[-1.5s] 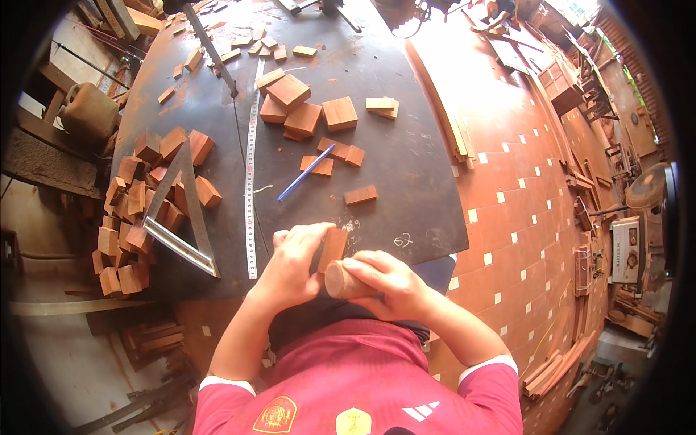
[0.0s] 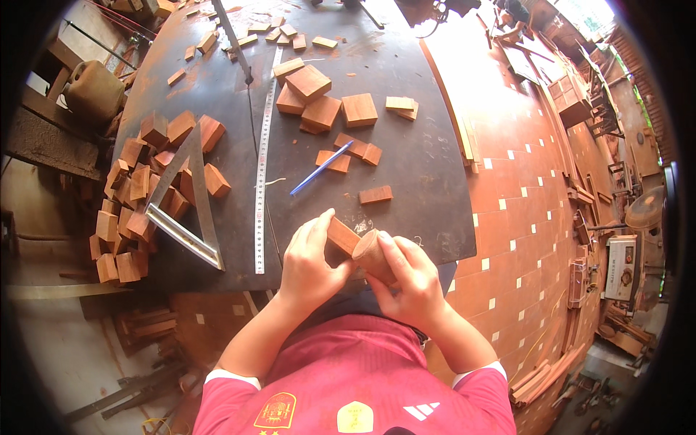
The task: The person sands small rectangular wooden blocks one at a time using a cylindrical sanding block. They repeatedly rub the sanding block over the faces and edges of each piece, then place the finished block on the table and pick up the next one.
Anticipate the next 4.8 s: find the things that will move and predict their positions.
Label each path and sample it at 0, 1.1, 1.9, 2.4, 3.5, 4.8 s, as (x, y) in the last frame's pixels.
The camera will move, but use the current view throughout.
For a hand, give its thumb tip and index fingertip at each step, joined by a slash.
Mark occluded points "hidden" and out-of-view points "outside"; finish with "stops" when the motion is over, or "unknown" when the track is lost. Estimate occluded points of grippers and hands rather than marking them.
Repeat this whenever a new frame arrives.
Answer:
rectangular wooden block: (343, 236) (344, 241) (345, 242) (346, 241) (346, 237) (360, 244)
cylindrical sanding block: (376, 257) (384, 253) (379, 270) (384, 260) (385, 254) (393, 254)
left hand: (347, 258)/(330, 210) (351, 257)/(327, 210) (352, 258)/(328, 212) (354, 256)/(328, 210) (356, 254)/(329, 211) (357, 257)/(356, 231)
right hand: (372, 280)/(377, 239) (373, 279)/(386, 239) (369, 282)/(388, 245) (370, 278)/(393, 244) (363, 267)/(405, 226) (375, 262)/(406, 218)

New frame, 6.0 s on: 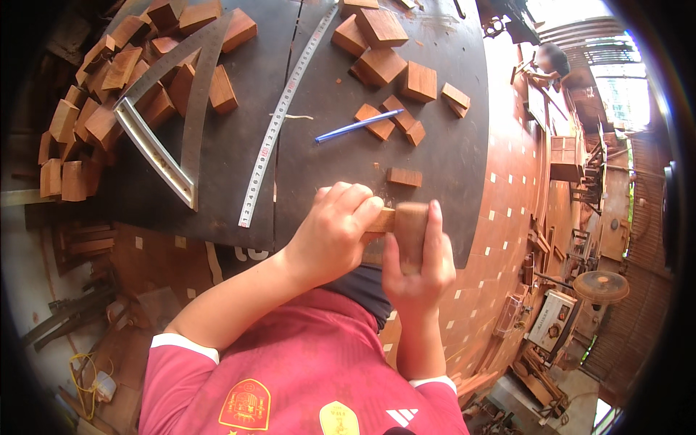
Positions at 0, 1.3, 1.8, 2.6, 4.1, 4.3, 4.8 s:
rectangular wooden block: (377, 221) (379, 220) (379, 219) (362, 220) (373, 214) (370, 214) (369, 219)
cylindrical sanding block: (411, 235) (410, 240) (409, 247) (408, 226) (379, 248) (364, 261) (408, 229)
left hand: (370, 232)/(380, 207) (368, 230)/(380, 207) (367, 228)/(379, 205) (359, 251)/(390, 195) (363, 227)/(381, 194) (366, 231)/(380, 194) (362, 234)/(382, 196)
right hand: (390, 238)/(434, 202) (389, 239)/(435, 204) (387, 246)/(431, 211) (384, 243)/(429, 204) (371, 262)/(395, 227) (354, 278)/(371, 242) (382, 253)/(407, 220)

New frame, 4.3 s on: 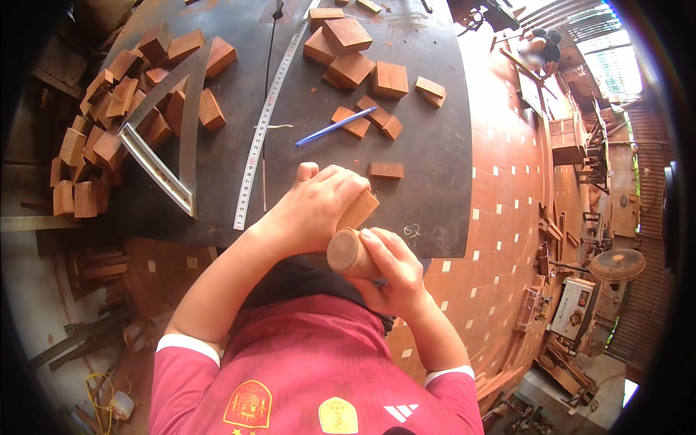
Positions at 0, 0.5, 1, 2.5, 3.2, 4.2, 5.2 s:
rectangular wooden block: (358, 211) (358, 216) (358, 218) (366, 215) (358, 220) (365, 218) (360, 226)
cylindrical sanding block: (355, 254) (395, 220) (387, 230) (374, 244) (391, 228) (375, 254) (386, 241)
left hand: (357, 228)/(365, 190) (354, 232)/(367, 192) (354, 232)/(368, 192) (355, 233)/(371, 193) (355, 231)/(372, 194) (357, 234)/(372, 196) (355, 241)/(374, 204)
right hand: (348, 274)/(357, 235) (374, 247)/(391, 210) (372, 251)/(389, 214) (370, 255)/(388, 218) (373, 254)/(394, 211) (366, 264)/(388, 226) (373, 259)/(396, 223)

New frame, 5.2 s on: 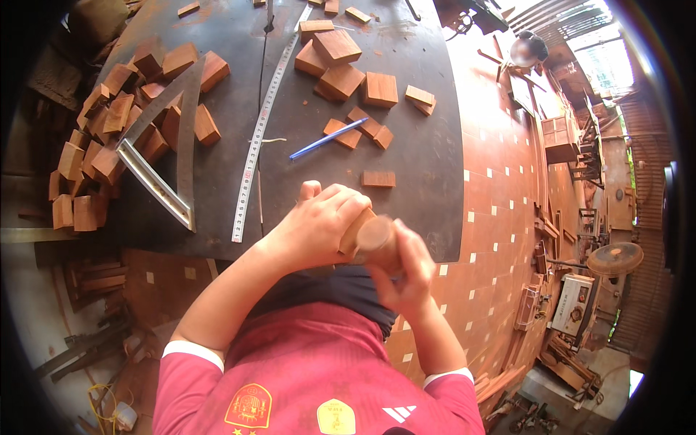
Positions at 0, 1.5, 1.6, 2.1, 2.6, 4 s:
rectangular wooden block: (355, 229) (430, 145) (422, 150) (352, 190) (325, 226) (322, 222)
cylindrical sanding block: (381, 244) (448, 306) (446, 304) (432, 280) (383, 259) (357, 216)
left hand: (350, 245)/(367, 207) (428, 167)/(429, 125) (417, 170)/(420, 130) (365, 221)/(356, 157) (323, 243)/(316, 212) (326, 245)/(324, 205)
right hand: (368, 261)/(389, 225) (428, 305)/(469, 297) (426, 306)/(466, 297) (410, 285)/(453, 264) (362, 271)/(404, 232) (340, 233)/(380, 188)

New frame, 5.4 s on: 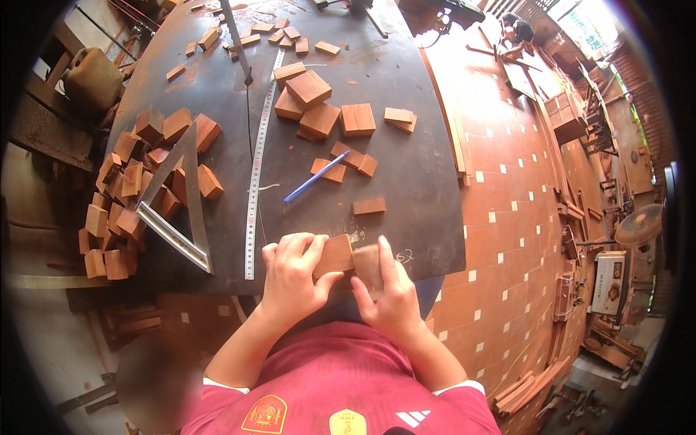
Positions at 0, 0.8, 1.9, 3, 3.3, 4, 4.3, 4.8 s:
cylindrical sanding block: (369, 270) (369, 269) (362, 246) (365, 273) (358, 279) (364, 248) (370, 261) (363, 247)
right hand: (352, 282)/(385, 234) (353, 281)/(381, 235) (350, 259)/(376, 215) (348, 282)/(372, 240) (345, 290)/(370, 246) (350, 257)/(378, 212) (355, 271)/(384, 225) (349, 258)/(377, 210)

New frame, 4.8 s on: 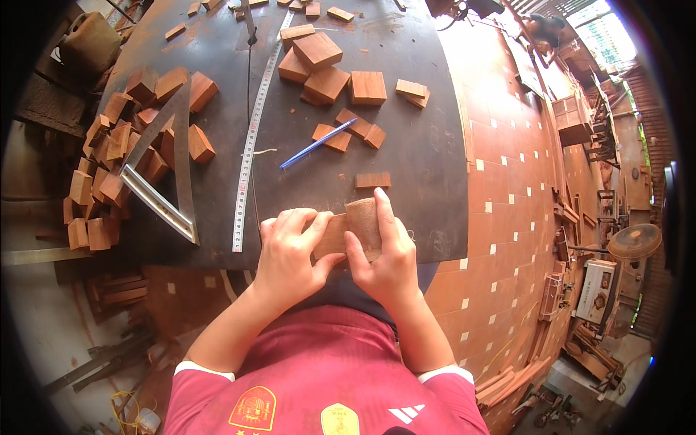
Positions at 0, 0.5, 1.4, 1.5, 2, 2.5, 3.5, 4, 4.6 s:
rectangular wooden block: (332, 236) (335, 237) (337, 239) (337, 239) (335, 235) (311, 204) (332, 225) (321, 226) (323, 228)
cylindrical sanding block: (364, 226) (371, 239) (370, 258) (370, 260) (420, 264) (423, 284) (399, 272) (377, 250) (352, 210)
left hand: (337, 261)/(328, 217) (341, 261)/(330, 218) (340, 263)/(331, 220) (340, 263)/(331, 220) (337, 262)/(321, 215) (303, 230)/(292, 188) (326, 238)/(331, 213) (327, 244)/(313, 216) (328, 245)/(311, 224)
right hand: (347, 237)/(383, 188) (354, 249)/(390, 204) (353, 267)/(387, 224) (352, 268)/(385, 226) (403, 269)/(439, 232) (404, 290)/(443, 253) (379, 280)/(417, 239) (352, 264)/(399, 214) (337, 231)/(358, 171)

